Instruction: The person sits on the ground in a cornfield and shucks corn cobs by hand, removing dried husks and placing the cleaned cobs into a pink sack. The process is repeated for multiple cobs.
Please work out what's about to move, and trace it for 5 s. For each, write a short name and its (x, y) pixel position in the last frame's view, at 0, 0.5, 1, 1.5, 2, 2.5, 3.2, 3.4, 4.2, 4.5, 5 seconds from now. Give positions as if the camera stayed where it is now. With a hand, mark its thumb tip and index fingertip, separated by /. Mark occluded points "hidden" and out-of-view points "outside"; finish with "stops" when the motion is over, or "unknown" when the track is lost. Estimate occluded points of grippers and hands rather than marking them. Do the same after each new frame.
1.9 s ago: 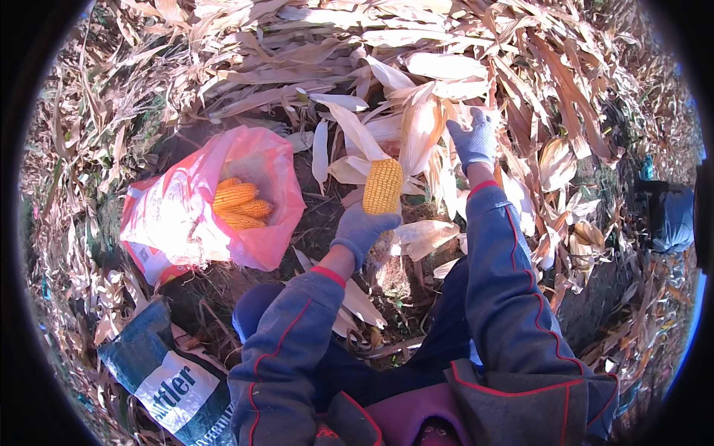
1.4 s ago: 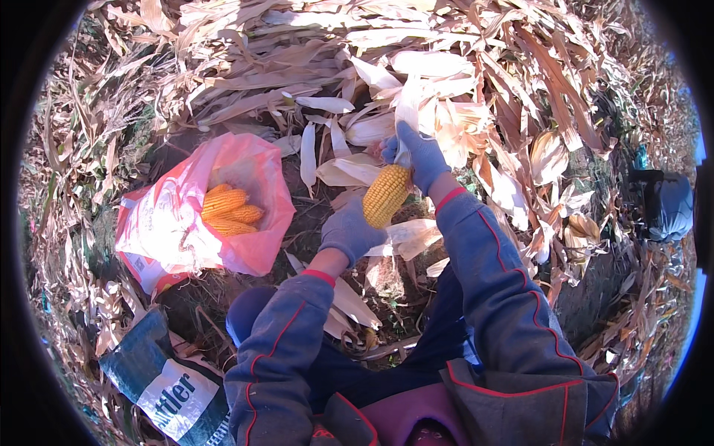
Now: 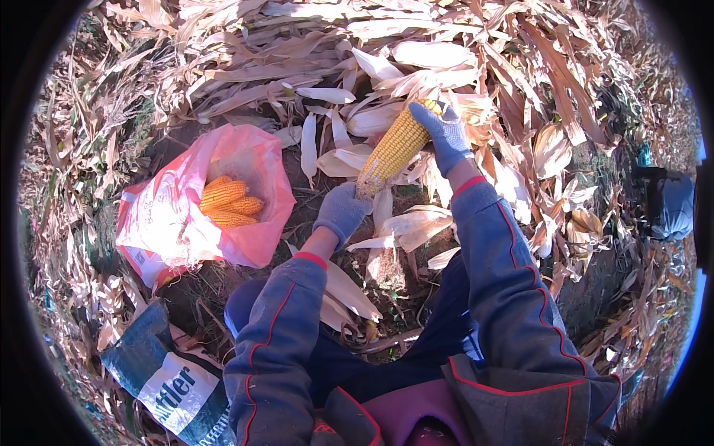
yellow corn cob with pale tip: (396, 148) (392, 135) (372, 135) (344, 152) (388, 119) (332, 158) (263, 180) stops
large ear of corn: hidden hidden hidden hidden hidden hidden hidden (472, 201) (472, 201) (467, 198) (491, 199)
left hand: (373, 202)/(366, 194) (387, 188)/(371, 172) (369, 192)/(363, 189) (393, 180)/(389, 190) (355, 204)/(342, 202) (365, 249)/(357, 238) (347, 243)/(337, 239) (354, 241)/(348, 237) (370, 246)/(361, 236) (369, 249)/(362, 239) (361, 248)/(355, 239)
right hand: (416, 107)/(419, 106) (435, 109)/(426, 115) (415, 118)/(407, 124) (390, 136)/(380, 138) (430, 110)/(422, 115) (360, 141)/(357, 143) (386, 147)/(388, 151) (456, 150)/(460, 152) (469, 227)/(484, 208) (468, 223)/(481, 209) (481, 230)/(495, 218)

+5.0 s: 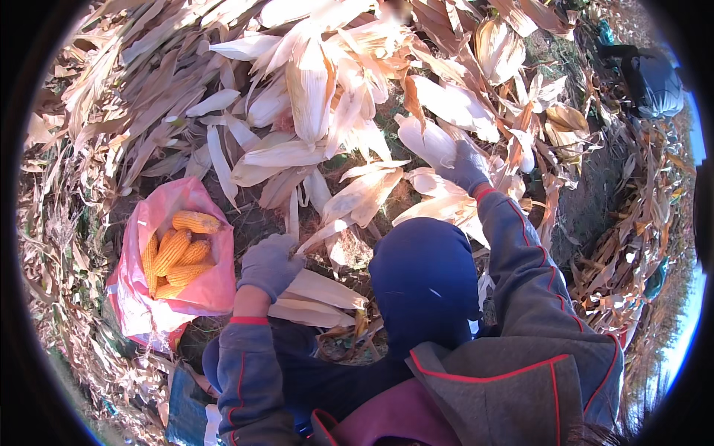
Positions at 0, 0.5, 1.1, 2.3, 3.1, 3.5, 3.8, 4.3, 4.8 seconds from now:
large ear of corn: (428, 143) (463, 219) (530, 204) (572, 172) (363, 208) (273, 233) (275, 226) (340, 256) (340, 256)
large pale corn husk: hidden hidden hidden hidden hidden hidden hidden (232, 133) (256, 121)
left hand: (301, 258)/(293, 248) (297, 259)/(290, 247) (297, 260)/(288, 246) (295, 264)/(286, 249) (297, 205)/(305, 227) (235, 194)/(263, 221) (233, 190)/(252, 216) (184, 208)/(211, 213) (200, 209)/(229, 201)
right hand: (441, 171)/(454, 150) (451, 246)/(464, 231) (486, 221)/(507, 202) (514, 209)/(531, 176) (416, 191)/(410, 160) (352, 183)/(332, 151) (352, 207)/(329, 164) (368, 98)/(387, 62) (266, 164)/(271, 146)

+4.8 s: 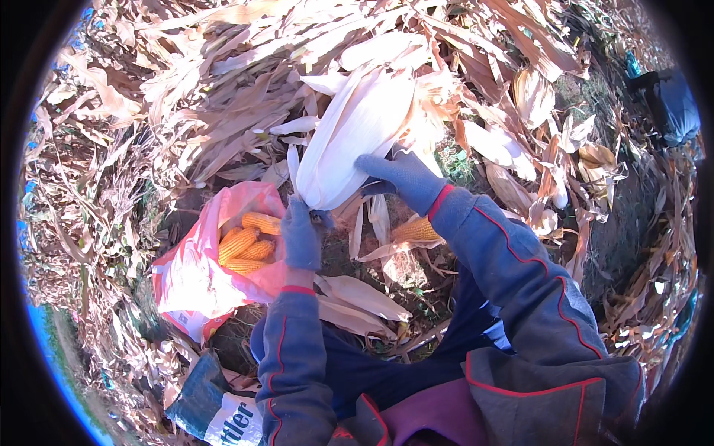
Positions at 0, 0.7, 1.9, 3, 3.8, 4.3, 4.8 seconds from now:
large pale corn husk: (351, 136) (332, 171) (306, 160) (327, 179) (324, 194) hidden hidden
left hand: (292, 195)/(316, 195) (319, 193)/(316, 187) (261, 202)/(264, 197) (303, 195)/(297, 192) (294, 205)/(279, 193) (298, 205)/(290, 203) (302, 200)/(294, 192)
right hand: (361, 162)/(359, 156) (357, 190)/(356, 167) (385, 152)/(385, 152) (353, 167)/(354, 164) (365, 212)/(363, 197) (404, 116)/(412, 107) (437, 221)/(434, 213)

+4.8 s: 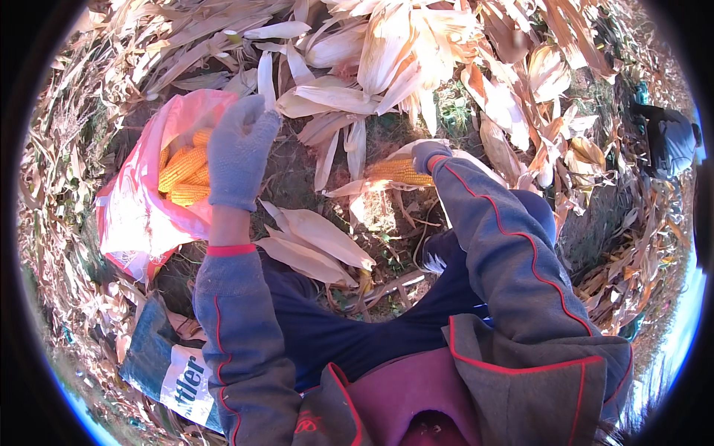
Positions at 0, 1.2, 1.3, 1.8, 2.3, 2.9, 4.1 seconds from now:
large ear of corn: (402, 172) (328, 116) (321, 114) (336, 117) (279, 123) (290, 111) (302, 108)
left hand: (274, 114)/(265, 103) (340, 140)/(334, 127) (337, 136)/(336, 121) (334, 167)/(308, 125) (277, 142)/(293, 130) (289, 131)/(303, 119) (270, 117)/(277, 125)
right hand: (417, 164)/(415, 155) (332, 93)/(333, 95) (335, 86)/(329, 92) (361, 55)/(371, 59) (416, 42)/(419, 45) (329, 60)/(330, 65) (311, 108)/(304, 102)

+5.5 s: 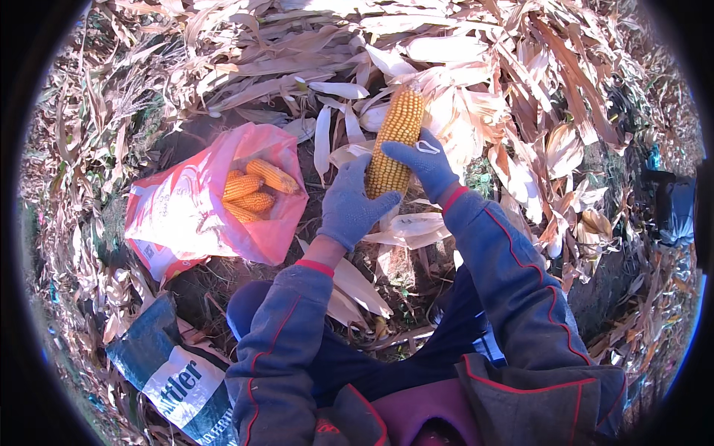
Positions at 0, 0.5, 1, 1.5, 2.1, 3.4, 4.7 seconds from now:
large ear of corn: (395, 145) (344, 168) (320, 181) (297, 194) (218, 178) (234, 166) (234, 166)
ear of corn in pale husk: hidden hidden hidden hidden (486, 224) (471, 241) (373, 151)
left hand: (388, 191)/(364, 155) (345, 174)/(352, 178) (312, 179)/(326, 181) (286, 188)/(300, 191) (224, 170)/(227, 172) (318, 215)/(316, 198) (367, 206)/(345, 170)
right hand: (391, 145)/(394, 129) (382, 156)/(382, 157) (350, 224)/(345, 196) (382, 159)/(389, 160) (451, 120)/(451, 123) (483, 257)/(493, 245) (423, 119)/(412, 127)

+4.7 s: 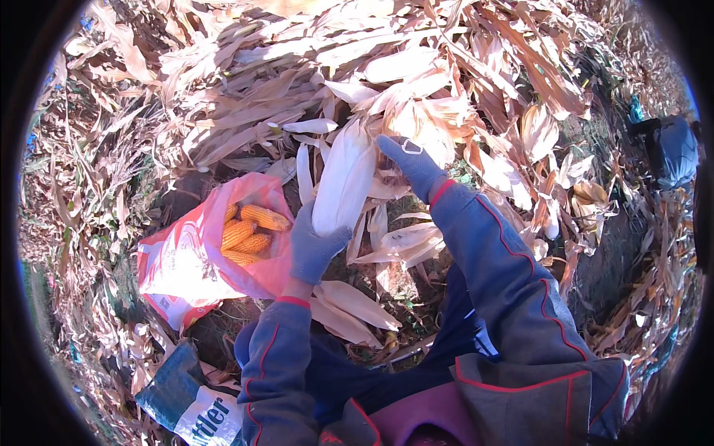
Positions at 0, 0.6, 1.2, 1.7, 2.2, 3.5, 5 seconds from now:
ear of corn in pale husk: (344, 178) (360, 183) (354, 184) (356, 183) (351, 184) (303, 199) (340, 197)
left hand: (348, 229)/(323, 201) (364, 237)/(340, 208) (360, 234)/(329, 208) (375, 225)/(353, 213) (366, 203)/(356, 195) (278, 175)/(281, 178) (311, 166)/(315, 159)
right hand: (383, 139)/(377, 148) (377, 133)/(378, 143) (375, 129)/(369, 139) (364, 136)/(368, 145) (360, 139)/(362, 146) (375, 136)/(374, 144) (342, 220)/(328, 193)

